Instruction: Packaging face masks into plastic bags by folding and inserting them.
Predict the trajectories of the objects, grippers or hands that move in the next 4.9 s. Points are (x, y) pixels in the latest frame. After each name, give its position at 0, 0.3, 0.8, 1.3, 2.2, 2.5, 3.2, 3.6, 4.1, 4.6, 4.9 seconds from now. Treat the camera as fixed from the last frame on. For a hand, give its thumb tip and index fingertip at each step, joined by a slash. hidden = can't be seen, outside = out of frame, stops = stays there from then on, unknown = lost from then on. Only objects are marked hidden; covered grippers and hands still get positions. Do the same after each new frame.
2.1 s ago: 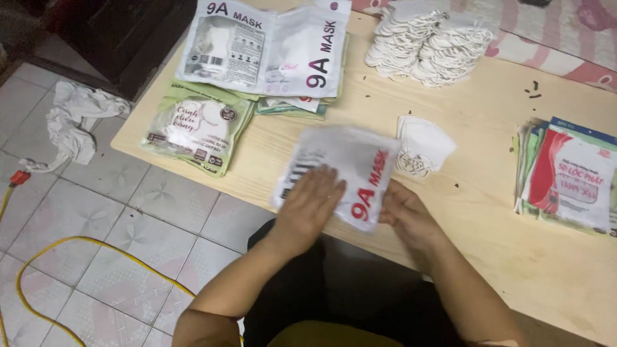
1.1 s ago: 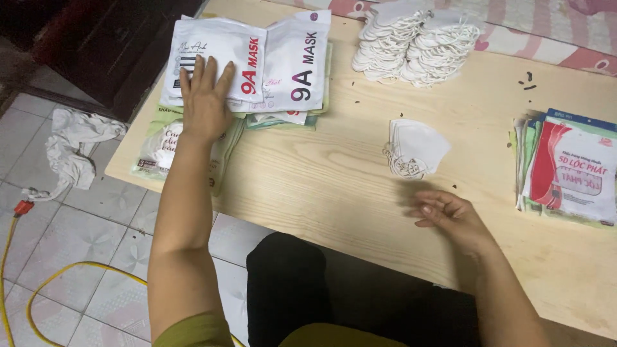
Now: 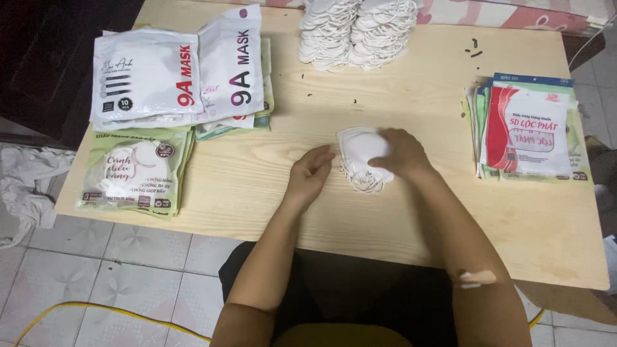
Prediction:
small stack of white folded masks: (365, 156) (364, 159) (370, 165) (365, 181) (356, 181) (317, 160) (311, 161) (323, 166) (350, 182) (348, 184) (345, 181)
left hand: (329, 163)/(327, 147) (329, 165)/(329, 150) (331, 156)/(332, 145) (341, 164)/(349, 162) (337, 162)/(346, 157) (291, 148)/(301, 141) (284, 148)/(291, 141) (305, 154)/(312, 149) (330, 160)/(339, 159) (334, 161)/(341, 164) (322, 160)/(326, 162)
right hand: (367, 161)/(377, 133) (376, 156)/(381, 137) (386, 156)/(391, 145) (375, 167)/(376, 157) (365, 165)/(370, 163) (368, 152)/(377, 134) (388, 148)/(390, 143) (386, 158)/(384, 148) (366, 165)/(366, 155) (362, 168)/(365, 156) (353, 168)/(356, 164)

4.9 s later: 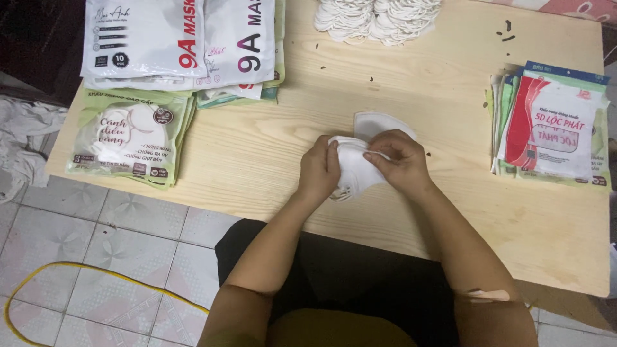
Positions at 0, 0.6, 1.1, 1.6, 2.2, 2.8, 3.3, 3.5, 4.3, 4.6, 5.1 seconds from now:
small stack of white folded masks: (355, 166) (360, 158) (363, 174) (366, 179) (328, 145) (318, 142) (349, 146) (352, 155) (336, 149) (318, 136) (352, 159)
left hand: (332, 141)/(336, 143) (334, 143)/(342, 144) (349, 145)/(361, 150) (347, 146)/(357, 147) (307, 132)/(309, 118) (298, 127)/(300, 116) (313, 130)/(316, 120) (326, 131)/(333, 124) (318, 132)/(320, 121) (303, 125)/(303, 112) (343, 141)/(338, 126)
right hand: (364, 152)/(368, 148) (381, 148)/(382, 140) (372, 155)/(377, 146) (380, 156)/(381, 149) (389, 135)/(396, 118) (384, 148)/(398, 132) (383, 148)/(389, 126) (366, 157)/(374, 137) (389, 135)/(402, 121) (395, 124)/(407, 116) (365, 149)/(377, 130)

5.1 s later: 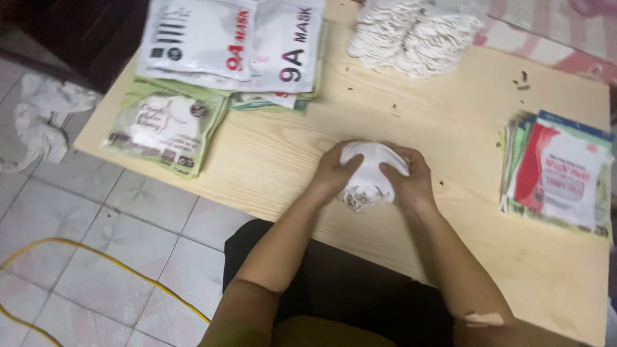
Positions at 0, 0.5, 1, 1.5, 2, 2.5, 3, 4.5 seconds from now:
small stack of white folded masks: (369, 173) (374, 183) (392, 169) (393, 168) (387, 184) (382, 181) (384, 184) (366, 196)
left hand: (363, 154)/(360, 140) (366, 163)/(353, 137) (362, 149)/(371, 167) (366, 148)/(370, 139) (363, 144)/(372, 135) (376, 172)/(375, 162) (385, 173)/(382, 155) (351, 149)/(365, 173)
right hand: (383, 165)/(396, 149) (390, 200)/(396, 161) (391, 188)/(402, 169) (384, 192)/(401, 166) (387, 193)/(395, 180) (409, 173)/(404, 158) (394, 189)/(397, 176) (377, 205)/(375, 186)

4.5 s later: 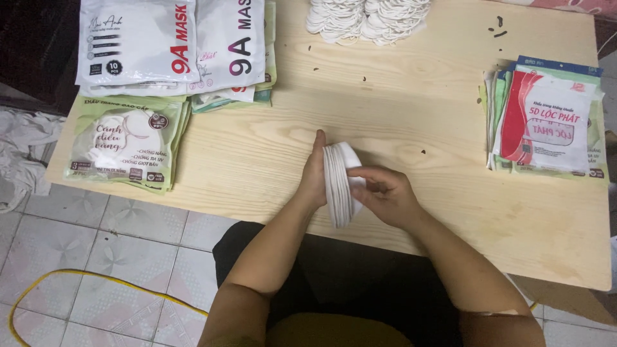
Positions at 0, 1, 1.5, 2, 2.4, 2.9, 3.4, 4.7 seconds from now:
right hand: (354, 190)/(348, 170) (355, 192)/(347, 168) (349, 199)/(348, 169) (352, 195)/(350, 168) (359, 183)/(355, 159) (348, 199)/(347, 170) (354, 190)/(352, 162) (350, 191)/(353, 152)

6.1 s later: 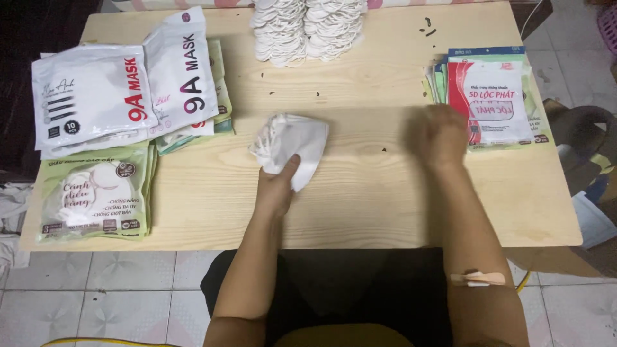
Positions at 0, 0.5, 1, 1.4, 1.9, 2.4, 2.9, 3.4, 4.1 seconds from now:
small stack of white folded masks: (291, 147) (258, 142) (243, 140) (308, 158) (339, 183) (374, 133) (337, 175) (337, 170) (333, 174)
red and white 5D Loc Phat mask bag: (490, 102) (471, 105) (333, 177) (324, 173) (324, 173) (329, 170) (289, 169) (290, 166) (292, 171)
left hand: (300, 155)/(290, 147) (264, 147)/(251, 128) (254, 147)/(240, 127) (307, 174)/(299, 154) (336, 192)/(340, 175) (338, 208)/(335, 181) (327, 185)/(321, 174) (304, 171)/(304, 159) (318, 181)/(313, 153)
right hand: (424, 118)/(426, 110) (445, 135)/(454, 131) (375, 161)/(362, 163) (360, 153)/(354, 128) (336, 189)/(327, 162) (370, 140)/(376, 123) (334, 171)/(330, 151) (340, 172)/(341, 160) (324, 174)/(325, 169)

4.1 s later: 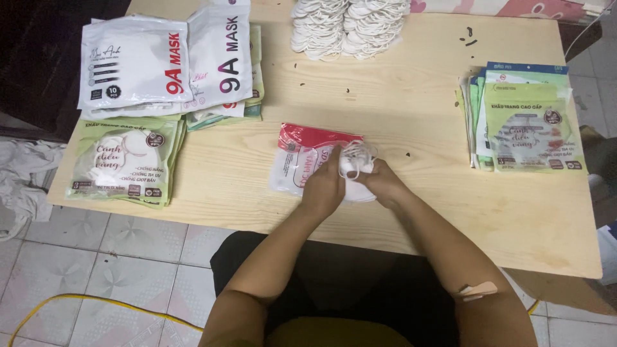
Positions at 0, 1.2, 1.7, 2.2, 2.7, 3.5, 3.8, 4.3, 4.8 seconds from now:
red and white 5D Loc Phat mask bag: (316, 160) (335, 173) (333, 172) (333, 172) (347, 157) (177, 38) (184, 53) stops
left hand: (339, 175)/(338, 146) (372, 190)/(367, 163) (367, 222)/(361, 190) (347, 206)/(355, 185) (310, 162)/(317, 160) (201, 152)/(168, 144) (225, 149)/(208, 133) (277, 154)/(270, 138) (283, 153)/(278, 137)
right hand: (346, 169)/(346, 164) (363, 183)/(362, 173) (367, 162)/(355, 158) (370, 176)/(353, 172) (357, 195)/(353, 171) (186, 46)/(194, 42) (231, 30)/(248, 22) (373, 46)/(382, 3) (362, 54)/(366, 4)

